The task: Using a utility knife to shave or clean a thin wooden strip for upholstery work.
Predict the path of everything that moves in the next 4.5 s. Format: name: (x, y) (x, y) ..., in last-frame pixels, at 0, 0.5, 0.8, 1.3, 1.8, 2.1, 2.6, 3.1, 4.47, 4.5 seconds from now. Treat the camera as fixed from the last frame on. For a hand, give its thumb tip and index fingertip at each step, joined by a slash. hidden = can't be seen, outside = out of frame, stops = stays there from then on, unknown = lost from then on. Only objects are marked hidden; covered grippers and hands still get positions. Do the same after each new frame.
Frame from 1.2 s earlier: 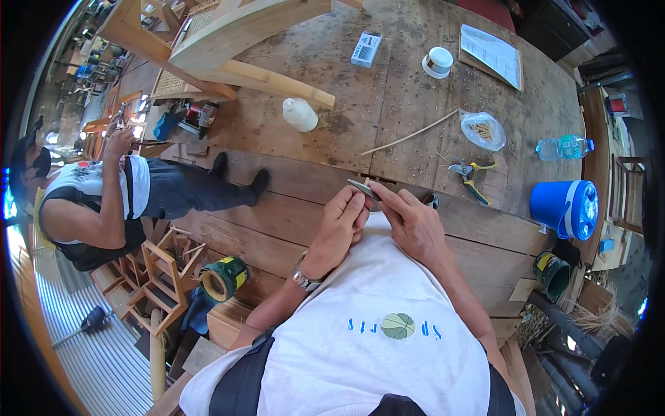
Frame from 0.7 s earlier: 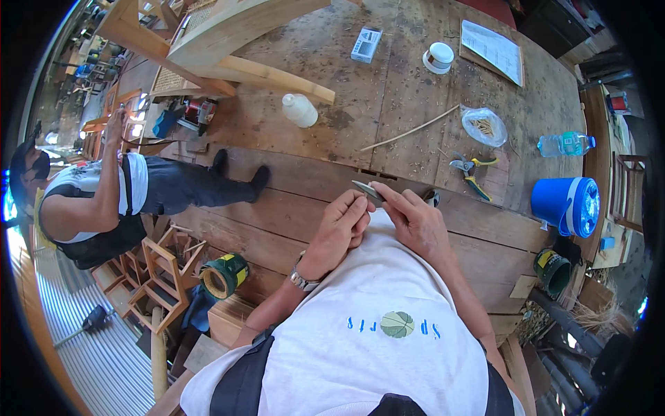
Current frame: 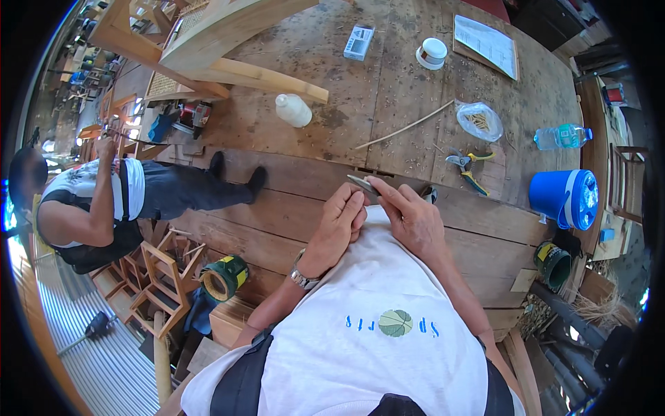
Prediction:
utility knife: (370, 188) (370, 187) (371, 187) (368, 189) (375, 188) (371, 192) (370, 197) (372, 195) (406, 173) (406, 173)
right hand: (382, 204)/(373, 180) (385, 203)/(375, 179) (384, 204)/(376, 179) (383, 204)/(372, 179) (387, 204)/(379, 179) (384, 205)/(374, 181) (382, 211)/(372, 183) (385, 210)/(376, 185) (408, 185)/(409, 167) (408, 185)/(408, 168)

